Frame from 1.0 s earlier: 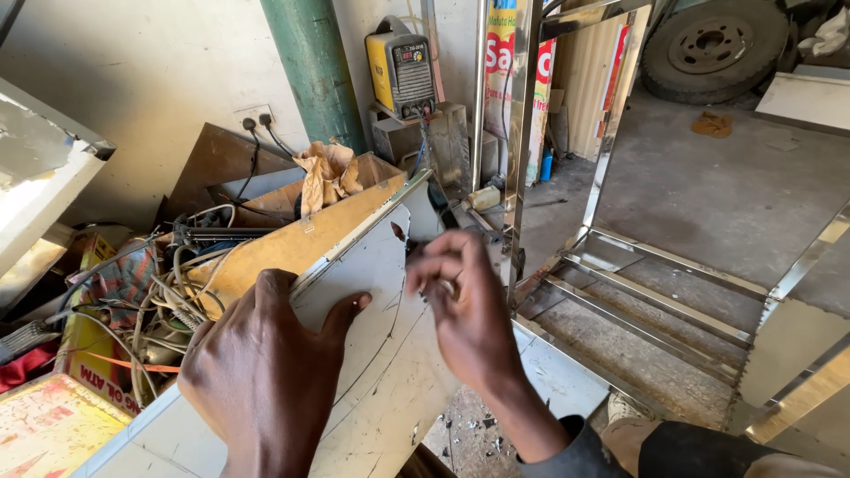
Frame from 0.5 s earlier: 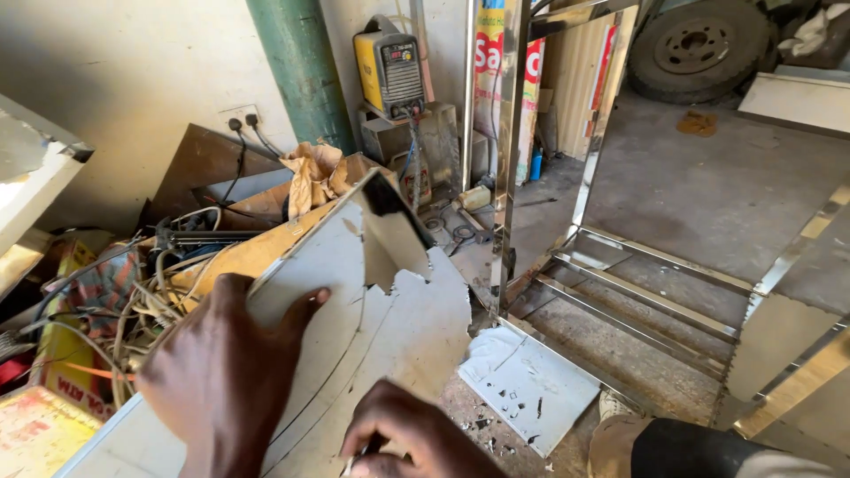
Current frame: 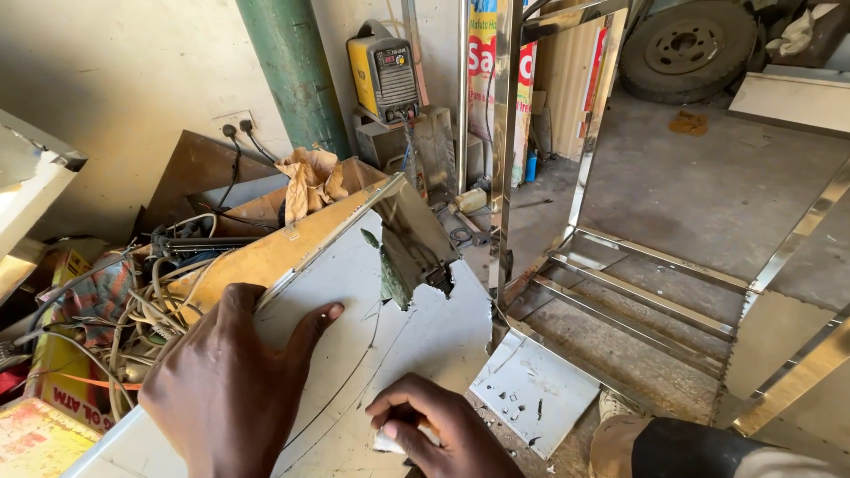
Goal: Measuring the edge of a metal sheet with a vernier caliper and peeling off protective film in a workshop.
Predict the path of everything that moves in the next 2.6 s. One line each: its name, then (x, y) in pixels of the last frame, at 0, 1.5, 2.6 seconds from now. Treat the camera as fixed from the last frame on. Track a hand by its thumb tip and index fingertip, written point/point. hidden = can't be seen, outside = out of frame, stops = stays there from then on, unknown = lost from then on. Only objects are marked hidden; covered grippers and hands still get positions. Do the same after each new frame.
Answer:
metal sheet with white protective film: (348, 352) (343, 359) (368, 372)
crumpled scrap of protective film: (390, 439) (399, 398) (399, 398)
left hand: (332, 304)/(252, 312) (335, 300)/(258, 313) (370, 306)/(294, 325)
right hand: (387, 423)/(373, 416) (406, 336)/(402, 329) (415, 179)/(403, 197)

